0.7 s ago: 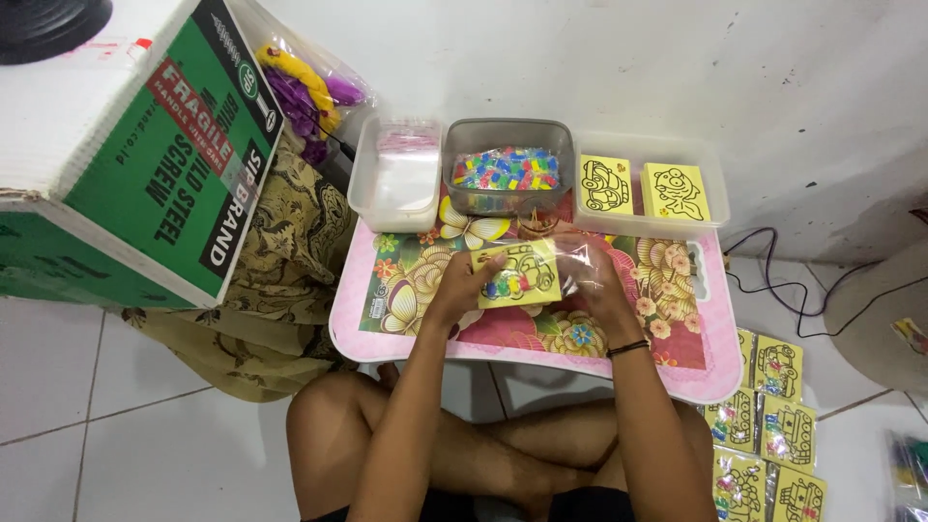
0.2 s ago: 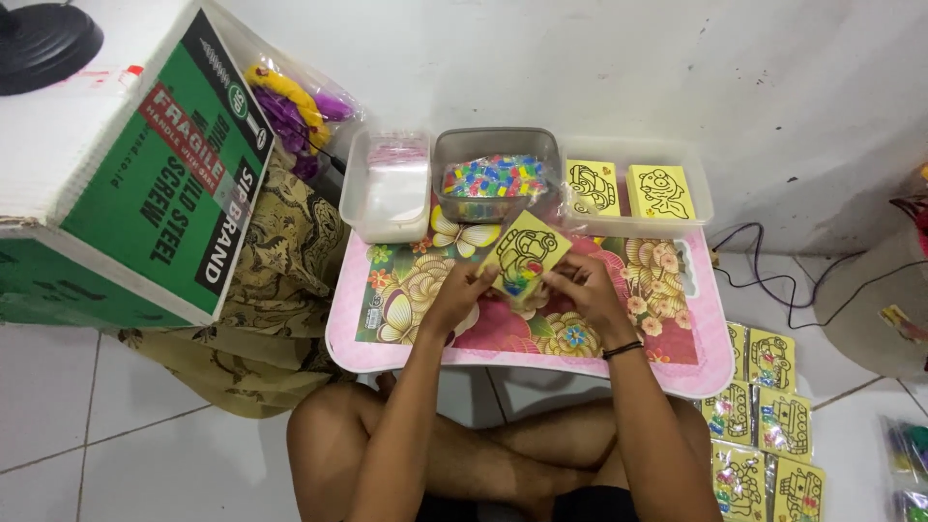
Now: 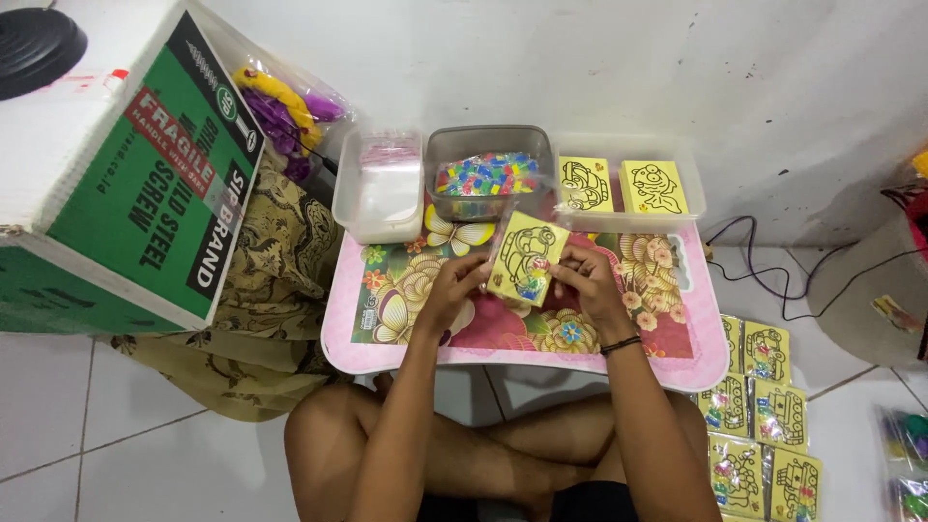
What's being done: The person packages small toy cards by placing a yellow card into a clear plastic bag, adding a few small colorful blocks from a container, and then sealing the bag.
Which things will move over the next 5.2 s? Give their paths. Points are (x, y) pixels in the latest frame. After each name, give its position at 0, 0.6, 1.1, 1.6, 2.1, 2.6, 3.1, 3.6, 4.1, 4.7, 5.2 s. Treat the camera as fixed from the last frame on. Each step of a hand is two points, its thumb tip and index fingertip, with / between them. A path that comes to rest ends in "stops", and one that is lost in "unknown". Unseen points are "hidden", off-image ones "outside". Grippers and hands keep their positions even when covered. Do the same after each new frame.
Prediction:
clear bag with yellow car card and colorful blocks: (526, 260) (522, 265) (517, 265) (517, 263) (514, 267) (514, 267) (516, 269) stops
left hand: (490, 266)/(502, 261) (507, 289)/(501, 238) (506, 293)/(490, 227) (509, 290)/(491, 227) (507, 288)/(489, 219) (505, 289)/(487, 216) (485, 258)/(464, 215) (488, 261)/(456, 213) (489, 261)/(456, 214) (497, 278)/(474, 218) (495, 272)/(477, 221)
right hand: (552, 268)/(555, 270) (546, 269)/(547, 265) stops

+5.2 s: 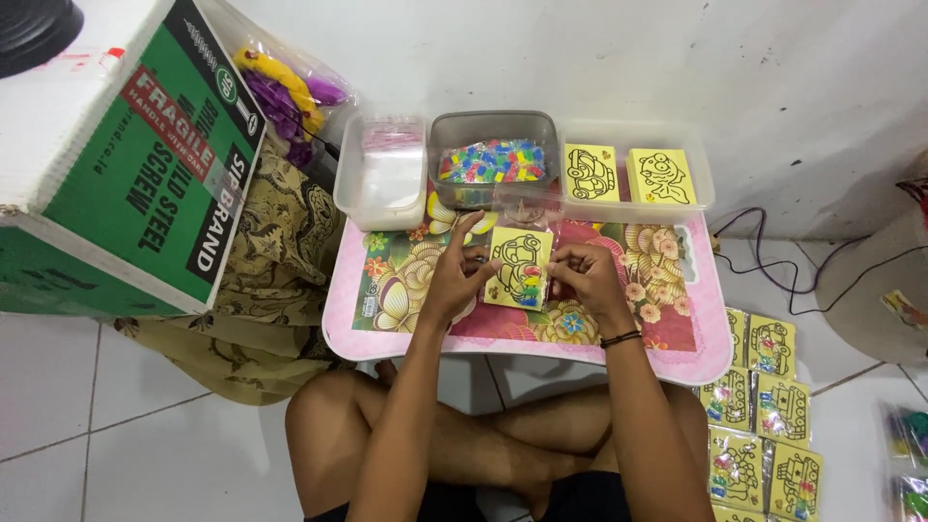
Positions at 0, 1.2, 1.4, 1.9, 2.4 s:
clear bag with yellow car card and colorful blocks: (518, 268) (522, 286) (521, 287) (520, 288) (525, 294)
left hand: (499, 264)/(481, 213) (498, 260)/(498, 240) (500, 261)/(498, 242) (500, 262)/(498, 244) (495, 259)/(500, 258)
right hand: (550, 267)/(548, 264) (549, 267)/(550, 239) (548, 267)/(545, 240) (552, 262)/(547, 248) (550, 259)/(549, 258)

